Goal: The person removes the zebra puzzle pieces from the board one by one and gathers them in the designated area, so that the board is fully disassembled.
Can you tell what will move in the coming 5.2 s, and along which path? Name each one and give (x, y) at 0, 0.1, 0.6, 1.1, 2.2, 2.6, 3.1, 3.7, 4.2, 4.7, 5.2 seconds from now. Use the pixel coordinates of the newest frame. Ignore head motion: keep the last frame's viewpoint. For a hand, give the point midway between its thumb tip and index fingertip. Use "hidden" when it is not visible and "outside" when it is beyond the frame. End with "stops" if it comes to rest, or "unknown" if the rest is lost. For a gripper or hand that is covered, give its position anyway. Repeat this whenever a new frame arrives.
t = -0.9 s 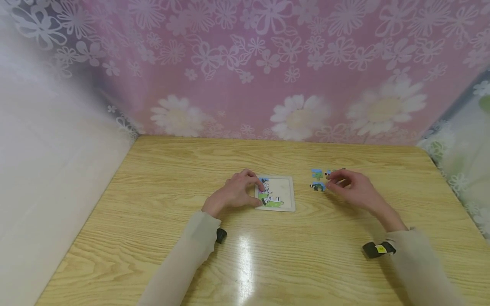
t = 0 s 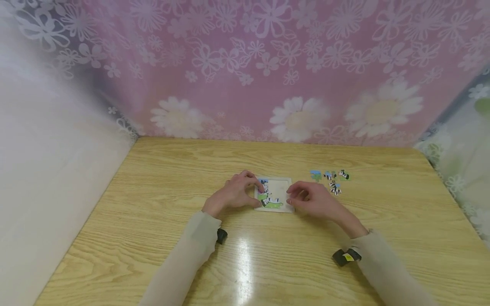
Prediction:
puzzle piece with zebra belly and grass: (273, 203) (273, 203) (273, 203) (272, 204) (278, 201) (296, 196) (316, 191) (339, 190) (350, 189) stops
right hand: (293, 198) (289, 200) (284, 203) (283, 203) (288, 200) (306, 194) (326, 190) (349, 188) (359, 185) (358, 184) (343, 180)

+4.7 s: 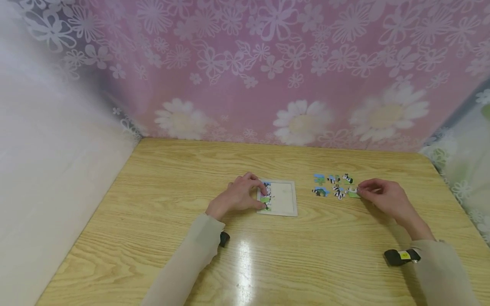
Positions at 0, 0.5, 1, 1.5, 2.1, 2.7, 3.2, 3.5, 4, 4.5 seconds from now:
blue puzzle piece with zebra ear: (267, 186) (267, 186) (267, 186) (267, 186) (267, 186) (265, 186) (265, 186) (266, 185) (281, 186) (304, 189)
left hand: (271, 202) (269, 195) (269, 188) (269, 187) (269, 188) (268, 187) (269, 187) (270, 187) (268, 190) (268, 191)
right hand: (362, 189) (347, 184) (317, 184) (292, 185) (277, 189) (274, 190) (274, 188) (276, 187) (290, 188) (314, 191)

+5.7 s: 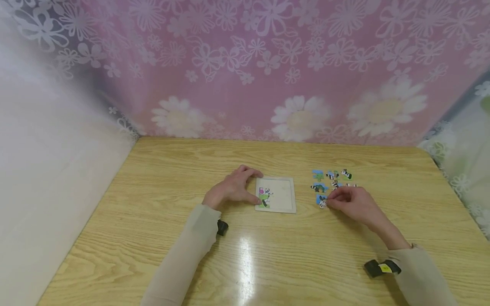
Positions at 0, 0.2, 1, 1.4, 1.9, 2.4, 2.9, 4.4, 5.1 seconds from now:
puzzle piece with pink zebra muzzle: (264, 192) (264, 192) (264, 192) (264, 192) (264, 192) (264, 190) (264, 190) (320, 192) (341, 204)
right hand: (331, 201) (329, 197) (292, 188) (278, 190) (274, 192) (274, 190) (274, 189) (329, 192) (350, 201)

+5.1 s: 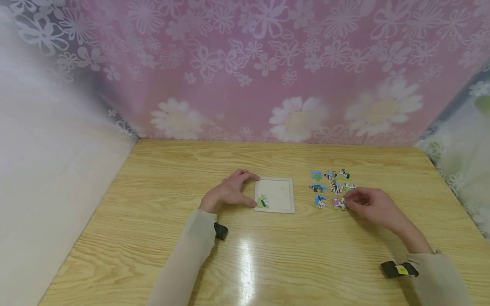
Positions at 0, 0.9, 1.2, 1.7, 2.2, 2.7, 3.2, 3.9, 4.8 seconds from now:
green puzzle piece with zebra hoof: (263, 201) (263, 201) (263, 201) (263, 201) (263, 201) (263, 201) (263, 201) (266, 201) (300, 196)
right hand: (348, 200) (332, 194) (320, 193) (300, 193) (283, 196) (275, 199) (273, 201) (276, 199) (309, 192)

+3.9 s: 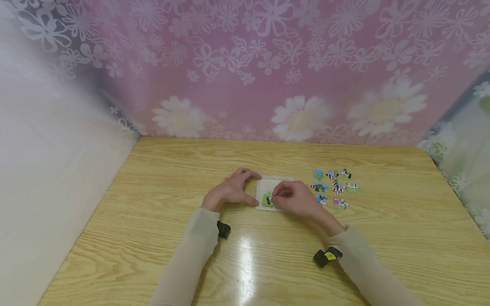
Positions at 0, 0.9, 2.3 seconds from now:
green puzzle piece with zebra hoof: (268, 200) (302, 195) (355, 202)
right hand: (278, 198) (311, 191) (362, 198)

